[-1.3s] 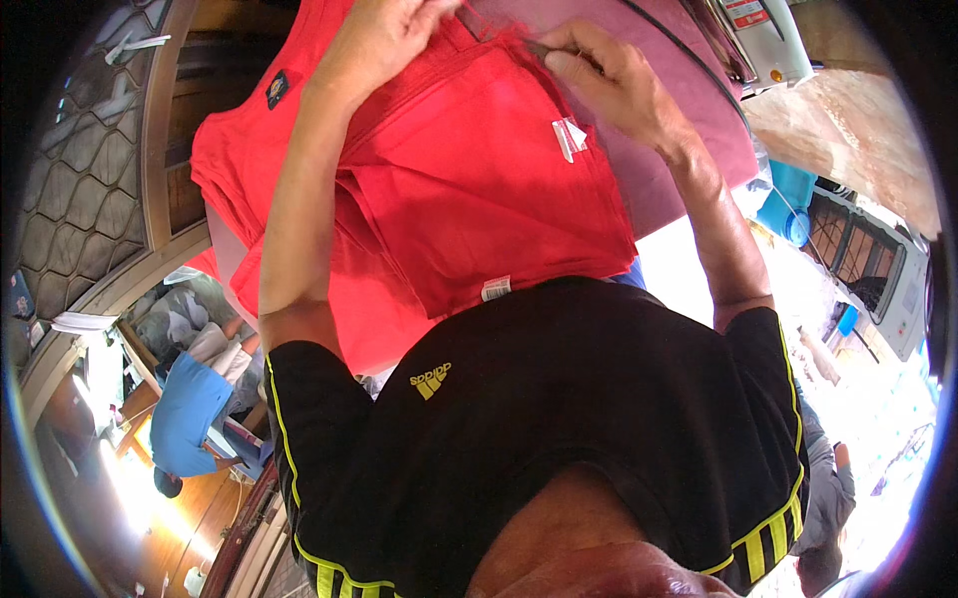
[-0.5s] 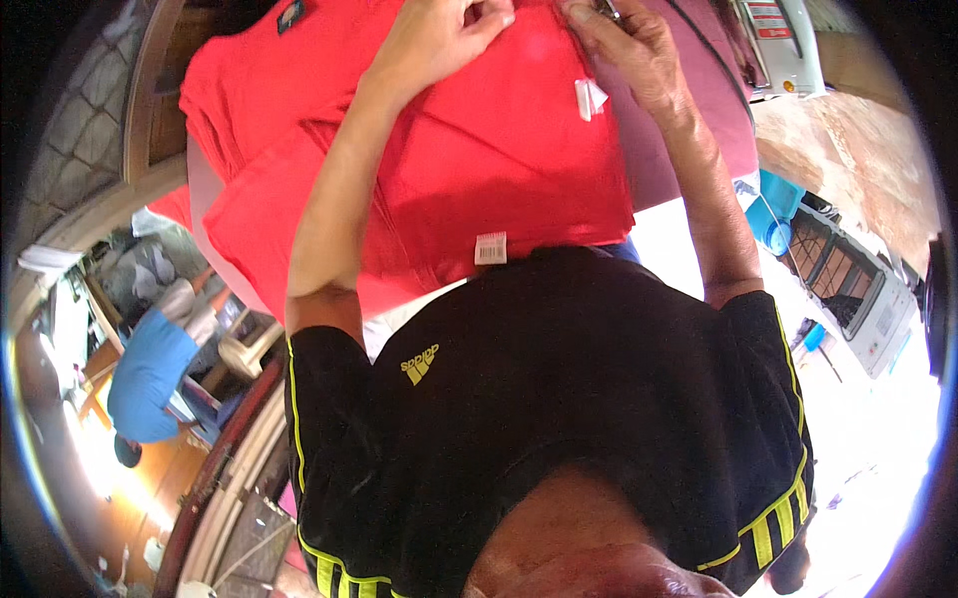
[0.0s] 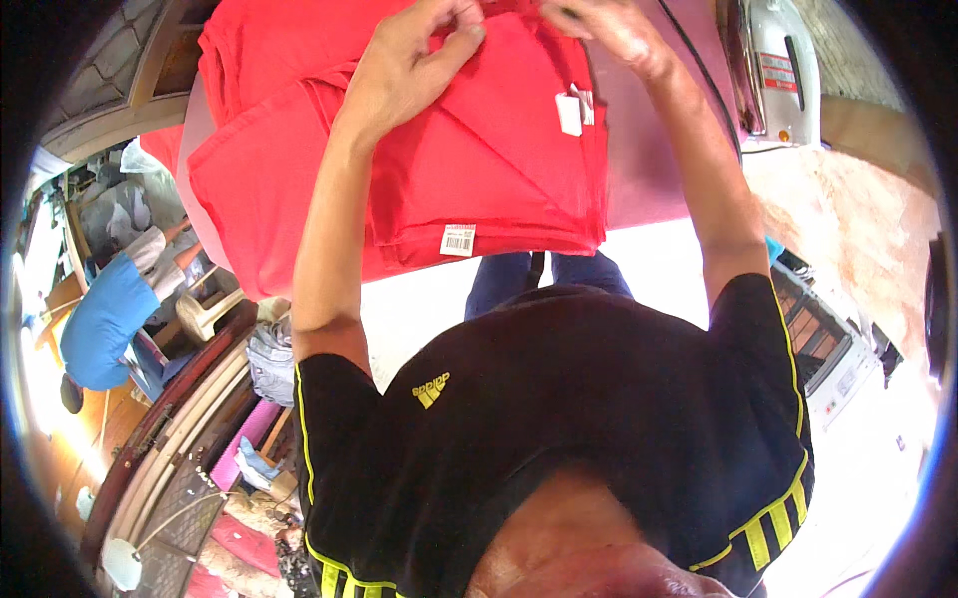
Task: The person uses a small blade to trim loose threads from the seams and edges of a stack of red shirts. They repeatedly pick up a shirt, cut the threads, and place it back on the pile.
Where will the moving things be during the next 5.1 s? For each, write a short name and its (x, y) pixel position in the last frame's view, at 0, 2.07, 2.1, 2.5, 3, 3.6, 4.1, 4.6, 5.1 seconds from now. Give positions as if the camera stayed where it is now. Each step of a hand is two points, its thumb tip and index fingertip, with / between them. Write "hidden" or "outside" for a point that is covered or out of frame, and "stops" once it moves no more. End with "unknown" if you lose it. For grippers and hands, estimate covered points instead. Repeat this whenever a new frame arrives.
small metal thread snips: (569, 13) (489, 67) (492, 63) (526, 28) (481, 62) (519, 33) (507, 39) (534, 32) (497, 57)
red shirt with barcode tags: (464, 142) (452, 168) (453, 165) (459, 156) (449, 158) (449, 154) (445, 160) (447, 151) (452, 164)
left hand: (476, 27)/(468, 30) (435, 64)/(438, 70) (432, 64)/(435, 69) (469, 56)/(457, 53) (442, 53)/(446, 62) (440, 65)/(443, 61) (389, 67)/(396, 66) (348, 240)/(348, 222) (451, 85)/(449, 72)
right hand: outside (502, 65)/(494, 49) (506, 63)/(495, 49) (511, 33)/(496, 28) (485, 72)/(482, 54) (508, 43)/(495, 34) (508, 44)/(493, 34) (507, 40)/(502, 24) (480, 65)/(480, 36)

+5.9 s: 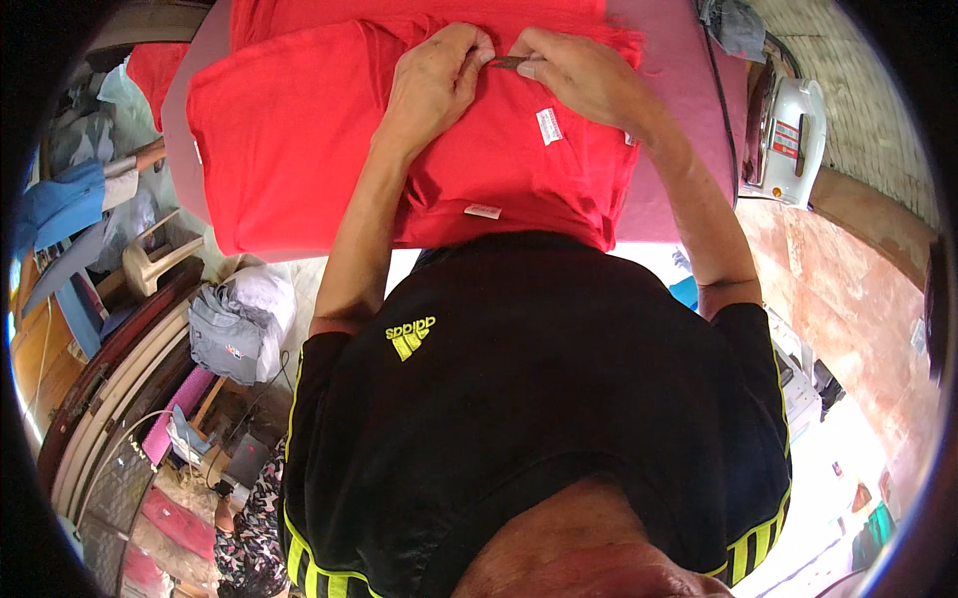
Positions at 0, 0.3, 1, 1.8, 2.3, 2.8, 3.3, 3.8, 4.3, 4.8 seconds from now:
small metal thread snips: (512, 63) (516, 63) (535, 45) (518, 73) (599, 40) (587, 47) (589, 48) (602, 24) (614, 22) (573, 22)
red shirt with barcode tags: (472, 145) (470, 144) (476, 146) (478, 148) (479, 142) (477, 140) (487, 128) (481, 140) stops
left hand: (488, 52)/(483, 47) (486, 50)/(481, 45) (499, 67)/(498, 55) (480, 63)/(480, 55) (501, 68)/(481, 42) (494, 28)/(491, 28) (459, 201)/(462, 181) (549, 52)/(524, 19) outside (497, 72)/(470, 50)
right hand: (518, 69)/(522, 59) (522, 69)/(525, 59) (545, 55)/(531, 45) (531, 79)/(528, 65) (582, 47)/(592, 24) (563, 56)/(572, 33) (561, 60)/(564, 32) (574, 43)/(578, 21) (578, 37)/(585, 17) (563, 41)/(554, 19)

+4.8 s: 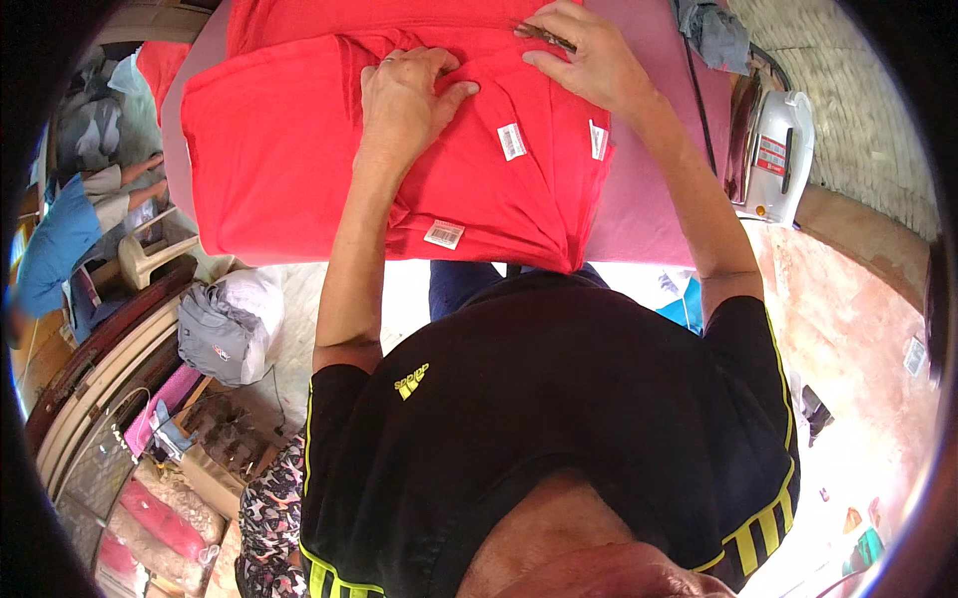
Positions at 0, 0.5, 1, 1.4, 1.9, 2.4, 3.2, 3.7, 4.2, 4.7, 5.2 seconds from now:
small metal thread snips: (546, 36) (557, 62) (566, 88) (568, 110) (567, 100) (519, 115) (557, 113) (557, 118) (513, 117) (553, 125) (571, 58)
red shirt with barcode tags: (449, 152) (454, 151) (450, 168) (451, 170) (456, 169) (452, 172) (443, 175) (452, 177) (453, 176) (455, 168) (451, 167)
left hand: (472, 87)/(447, 65) (480, 83)/(460, 64) (466, 127)/(472, 113) (485, 135)/(482, 122) (511, 121)/(508, 110) (488, 110)/(484, 104) (289, 298)/(282, 297) (485, 138)/(485, 123) (467, 122)/(468, 115) (430, 219)/(420, 216) (487, 124)/(485, 90)
right hand: (537, 55)/(527, 33) outside (558, 89)/(550, 73) (556, 112)/(549, 98) (547, 108)/(554, 80) (523, 126)/(527, 106) (535, 125)/(523, 99) (541, 126)/(531, 101) (520, 129)/(518, 107) (551, 127)/(536, 105) (550, 79)/(524, 56)

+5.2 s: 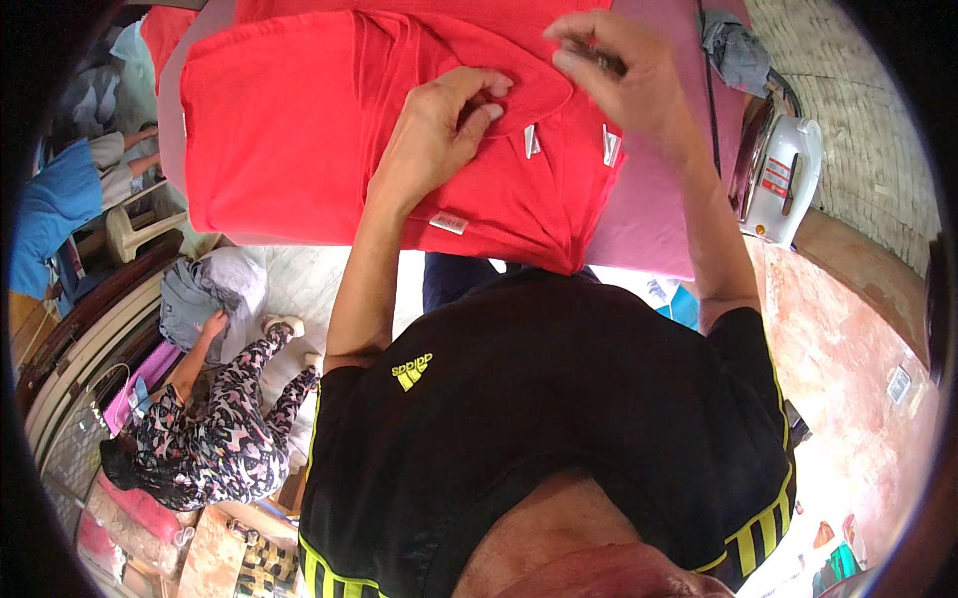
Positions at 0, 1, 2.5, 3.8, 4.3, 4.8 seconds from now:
small metal thread snips: (596, 60) (578, 65) (677, 169) (676, 113) (580, 42) (572, 71)
red shirt with barcode tags: (457, 157) (454, 157) (484, 165) hidden hidden hidden
red shirt with barcode tags: hidden hidden hidden (517, 153) (465, 155) (460, 161)
left hand: (500, 116)/(502, 81) (457, 84)/(475, 49) (589, 72)/(603, 66) (566, 64)/(561, 53) (445, 99)/(444, 77) (503, 99)/(511, 85)
right hand: (571, 78)/(548, 52) (528, 64)/(524, 56) (650, 150)/(651, 139) (643, 103)/(636, 80) (566, 51)/(562, 20) (561, 77)/(547, 61)

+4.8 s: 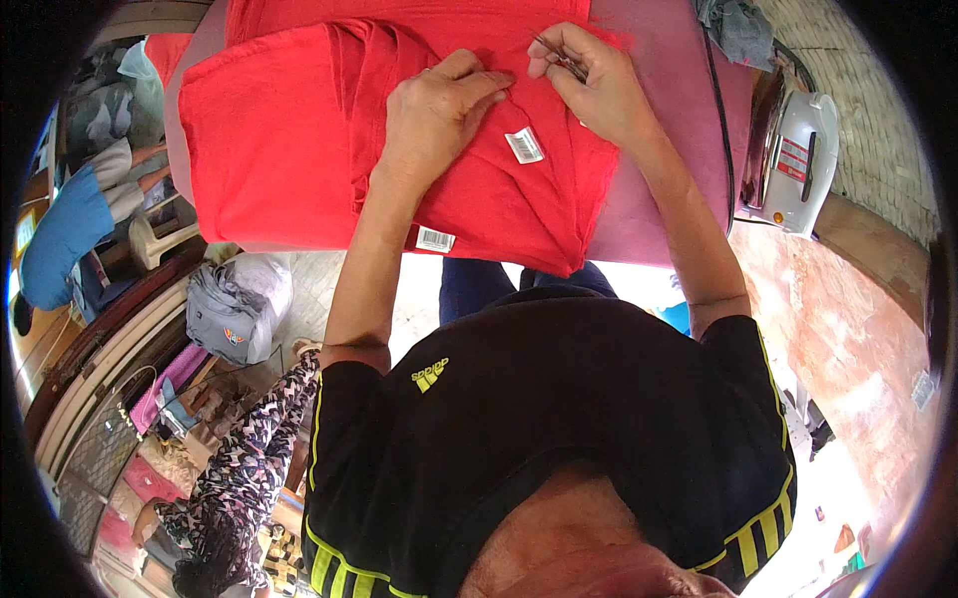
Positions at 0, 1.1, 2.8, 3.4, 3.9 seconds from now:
small metal thread snips: (563, 60) (571, 58) (503, 78) (497, 87) (480, 79)
red shirt with barcode tags: (452, 161) (459, 164) (445, 165) (443, 173) (407, 161)
left hand: (492, 94)/(498, 80) (487, 92)/(478, 75) (445, 76)/(446, 73) (432, 89)/(438, 80) (340, 221)/(344, 218)
right hand: (552, 67)/(535, 52) (545, 68)/(541, 47) (505, 89)/(509, 72) (499, 100)/(500, 79) (456, 114)/(430, 68)

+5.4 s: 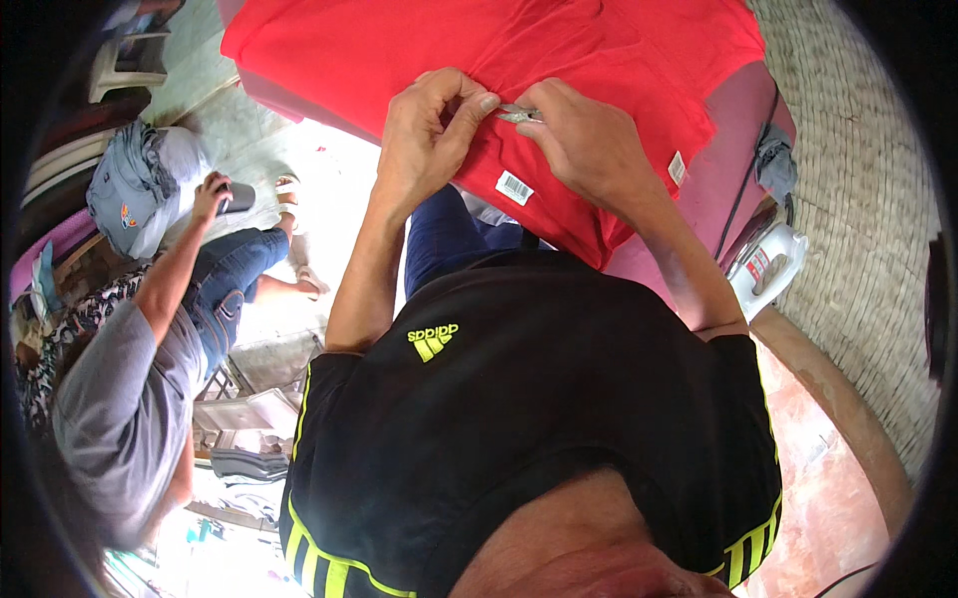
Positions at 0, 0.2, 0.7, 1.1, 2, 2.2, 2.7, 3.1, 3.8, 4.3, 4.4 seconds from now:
small metal thread snips: (518, 114) (529, 128) (585, 78) (659, 68) (652, 95) (629, 87) (644, 87) (618, 83) (653, 86) (635, 142) (635, 143)
red shirt with barcode tags: (524, 105) (511, 108) (522, 116) (537, 126) (534, 123) (535, 122) (537, 120) (532, 120) stops
left hand: (491, 101)/(480, 105) (444, 113)/(433, 118) (515, 139)/(515, 86) (547, 98)/(546, 76) (602, 76)/(602, 69) (597, 67)/(599, 62) (590, 62)/(594, 47) (587, 92)/(603, 49) (560, 72)/(560, 51) (564, 101)/(572, 88) (576, 109)/(590, 93)
right hand: (521, 126)/(531, 108) (540, 137)/(541, 118) (561, 92)/(560, 76) (630, 72)/(631, 64) (643, 96)/(648, 80) (630, 98)/(637, 84) (641, 97)/(649, 87) (625, 104)/(631, 89) (645, 98)/(650, 80) (629, 138)/(628, 120) (629, 138)/(629, 119)

